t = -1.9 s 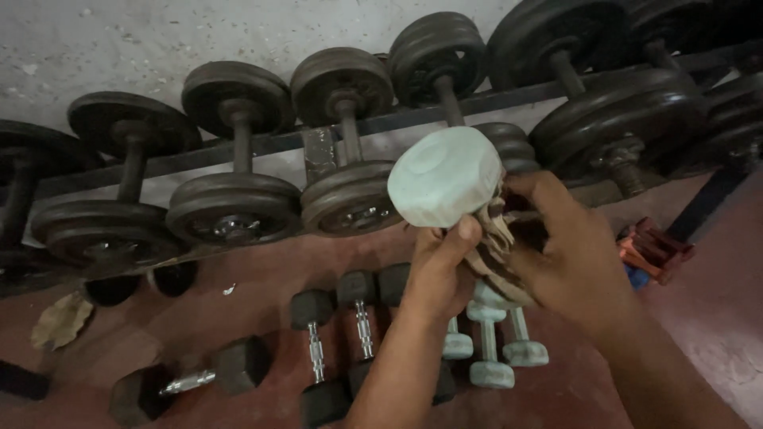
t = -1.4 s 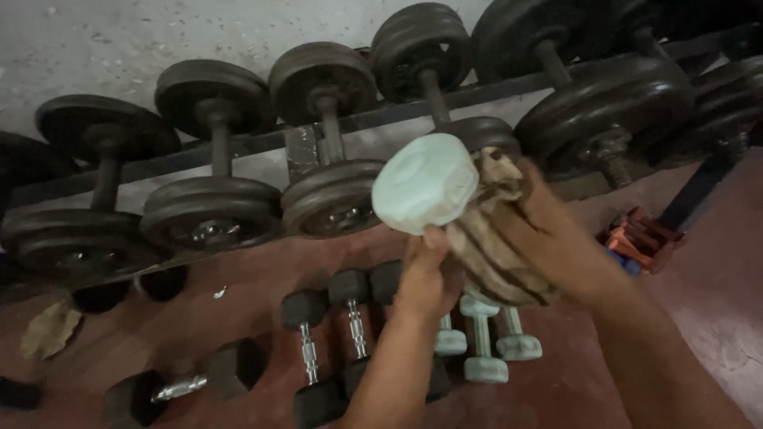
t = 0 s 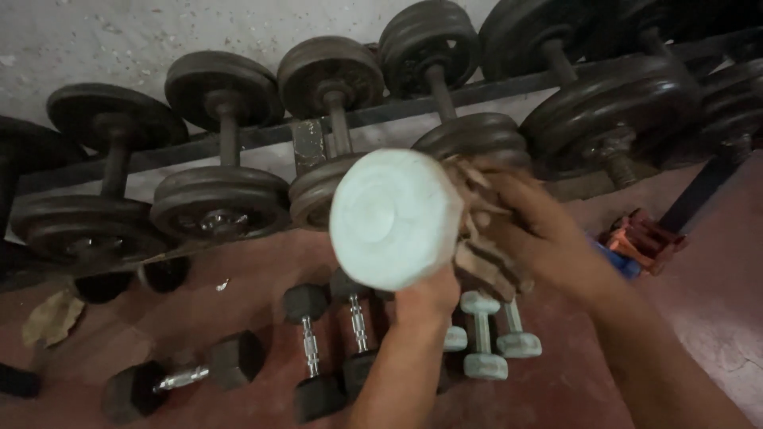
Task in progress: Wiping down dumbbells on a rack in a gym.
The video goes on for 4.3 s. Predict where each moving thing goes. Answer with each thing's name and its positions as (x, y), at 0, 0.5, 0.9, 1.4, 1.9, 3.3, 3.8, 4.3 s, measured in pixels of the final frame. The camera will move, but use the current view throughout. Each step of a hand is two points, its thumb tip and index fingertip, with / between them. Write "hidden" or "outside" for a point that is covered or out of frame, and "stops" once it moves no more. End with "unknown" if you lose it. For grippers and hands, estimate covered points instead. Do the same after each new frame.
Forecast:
mint green dumbbell: (417, 232) (432, 244) (431, 213) (440, 185) (527, 271) (510, 166) (494, 257) (488, 212)
striped beige cloth: (483, 232) (502, 269) (539, 195) (475, 195) (591, 197) (559, 121) (501, 192) (541, 177)
left hand: (448, 213)/(433, 184) (452, 233)/(477, 208) (431, 190)/(424, 173) (536, 235)/(520, 181) (554, 296)/(553, 238) (522, 139)/(533, 111) (524, 197)/(536, 164) (510, 205)/(505, 178)
right hand: (484, 216)/(477, 187) (487, 198)/(474, 180) (498, 204)/(485, 186) (450, 209)/(456, 161) (607, 152)/(577, 152) (584, 92)/(582, 63) (499, 167)/(515, 129) (570, 140)/(547, 125)

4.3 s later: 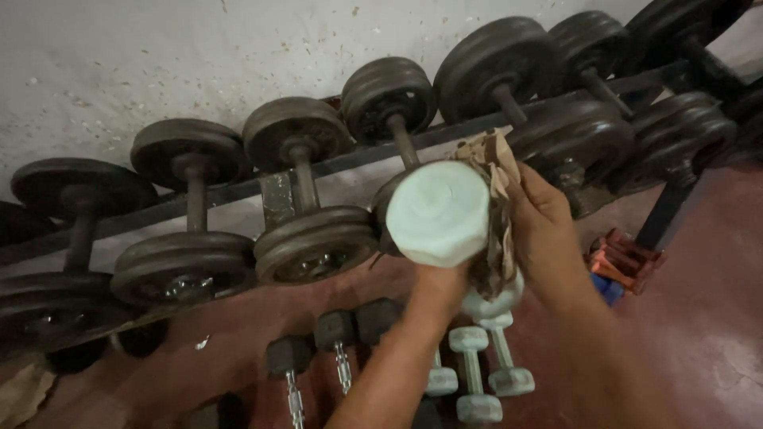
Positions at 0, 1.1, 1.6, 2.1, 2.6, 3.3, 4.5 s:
mint green dumbbell: (459, 244) (561, 296) (588, 325) (551, 342) (560, 331) (565, 319) (536, 307)
striped beige cloth: (498, 209) (565, 334) (578, 380) (553, 399) (551, 386) (546, 367) (512, 355)
mint green dumbbell: (503, 352) (503, 352) (503, 352) (503, 352) (503, 352) (503, 352) (488, 325)
left hand: (478, 235)/(471, 211) (565, 282)/(550, 254) (572, 328)/(546, 308) (544, 362)/(520, 342) (550, 362)/(523, 339) (529, 398)/(535, 386) (511, 376)/(498, 363)
right hand: (517, 174)/(496, 162) (537, 315)/(537, 284) (554, 336)/(547, 307) (536, 355)/(535, 341) (527, 347)/(534, 339) (528, 338)/(527, 323) (496, 329)/(505, 317)

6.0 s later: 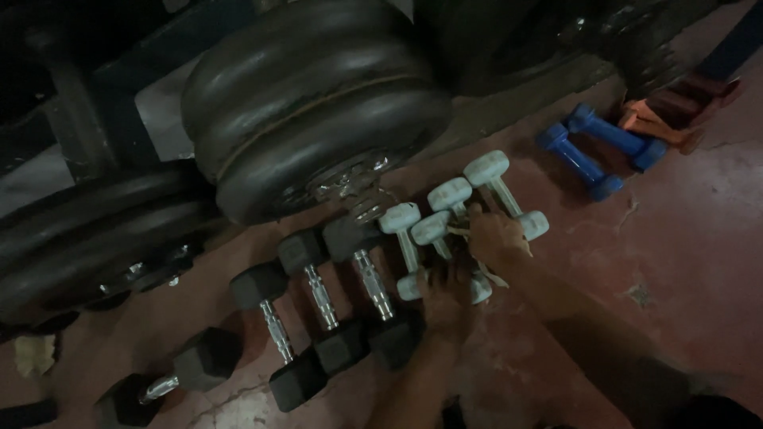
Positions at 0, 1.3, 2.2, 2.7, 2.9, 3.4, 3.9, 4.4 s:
mint green dumbbell: (507, 197) (507, 197) (507, 197) (507, 197) (507, 197) (564, 182) (561, 180) (528, 168)
striped beige cloth: (479, 253) (499, 244) (504, 243) (506, 238) (500, 233) (546, 203) (571, 188) (560, 194)
blue dumbbell: (578, 162) (578, 162) (578, 162) (578, 162) (578, 162) (578, 162) (599, 157) (586, 166)
mint green dumbbell: (409, 251) (409, 251) (409, 251) (408, 251) (406, 249) (406, 228) stops
mint green dumbbell: (451, 256) (445, 238) (446, 235) (450, 234) (450, 234) (450, 225) (446, 211) (446, 211)
mint green dumbbell: (464, 218) (486, 206) (486, 212) (490, 213) (487, 209) (490, 194) stops
left hand: (482, 294)/(466, 263) (479, 285)/(469, 250) (481, 287)/(466, 242) (431, 292)/(434, 264) (426, 286)/(431, 262) (469, 286)/(465, 238) (566, 228)/(555, 193) (546, 244)/(534, 209)
right hand: (476, 239)/(482, 236) (481, 228)/(494, 210) (482, 226)/(493, 199) (486, 222)/(497, 202) (486, 221)/(497, 195) (535, 177)/(551, 164) (565, 173)/(574, 153) (565, 175)/(578, 161)

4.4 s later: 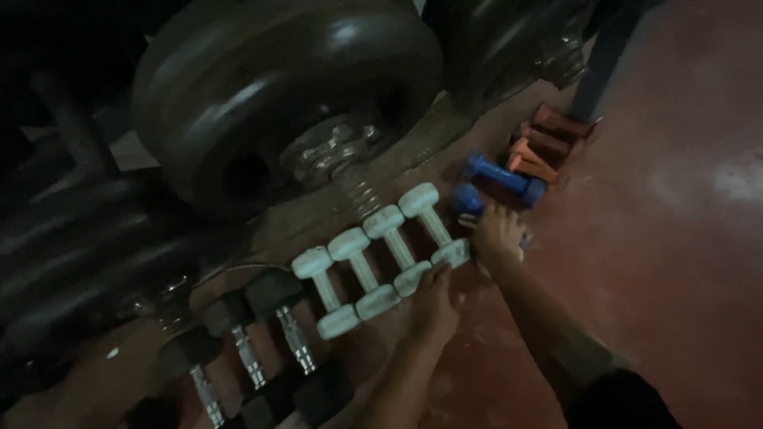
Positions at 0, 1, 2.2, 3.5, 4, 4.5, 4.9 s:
striped beige cloth: (483, 238) (711, 141) (609, 171) (565, 176) (588, 101) hidden hidden
blue dumbbell: (486, 216) (484, 212) (495, 216) (462, 214) (464, 122) (392, 53) outside
left hand: (461, 294)/(448, 261) (477, 183)/(509, 190) (503, 209)/(514, 208) (503, 220)/(499, 181) (496, 114)/(501, 110) (446, 46)/(449, 24) outside
right hand: (484, 221)/(493, 206) (566, 220)/(567, 187) (574, 171)/(577, 147) (521, 209)/(515, 187) (552, 121)/(532, 150) unknown

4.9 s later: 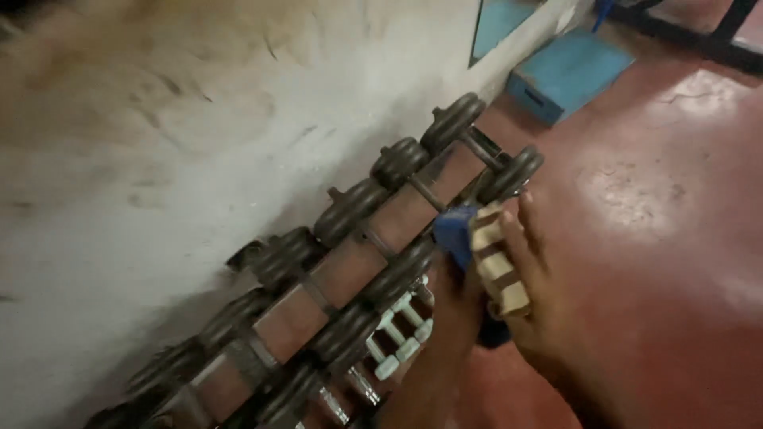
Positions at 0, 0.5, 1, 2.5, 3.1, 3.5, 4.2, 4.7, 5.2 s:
striped beige cloth: (498, 262) (518, 256) (454, 404) outside outside hidden hidden outside hidden
blue dumbbell: (469, 268) (447, 317) (425, 403) outside hidden hidden hidden hidden hidden
left hand: (481, 261)/(472, 238) (441, 266)/(445, 235) (409, 371)/(414, 308) unknown
right hand: (481, 271)/(507, 193) (482, 327)/(518, 247) outside/(456, 319) unknown

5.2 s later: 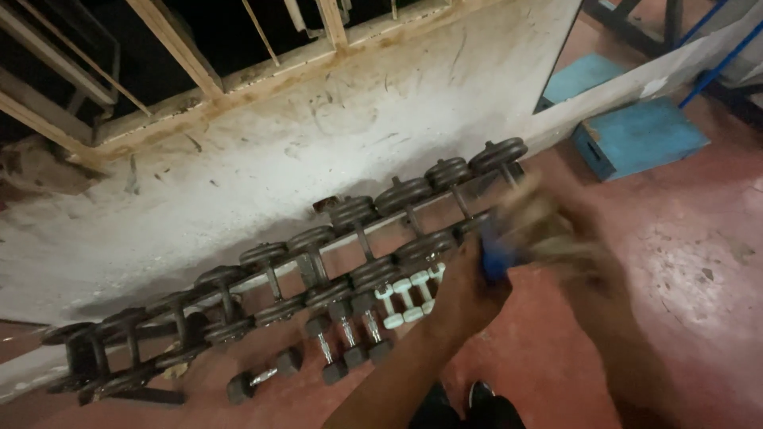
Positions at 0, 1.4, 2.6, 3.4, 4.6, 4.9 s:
striped beige cloth: (546, 229) (540, 270) (655, 157) (603, 165) (570, 190) (594, 187)
blue dumbbell: (496, 256) (503, 251) (602, 216) (557, 236) (540, 206) (541, 191)
left hand: (500, 276)/(494, 234) (530, 255)/(514, 231) (600, 182)/(595, 197) (560, 197)/(562, 207) (556, 206)/(533, 184) (558, 181)/(537, 164)
right hand: (592, 227)/(588, 184) (525, 275)/(510, 254) (694, 113)/(663, 92) (594, 178)/(592, 163) (578, 190)/(564, 174) (604, 197)/(595, 157)

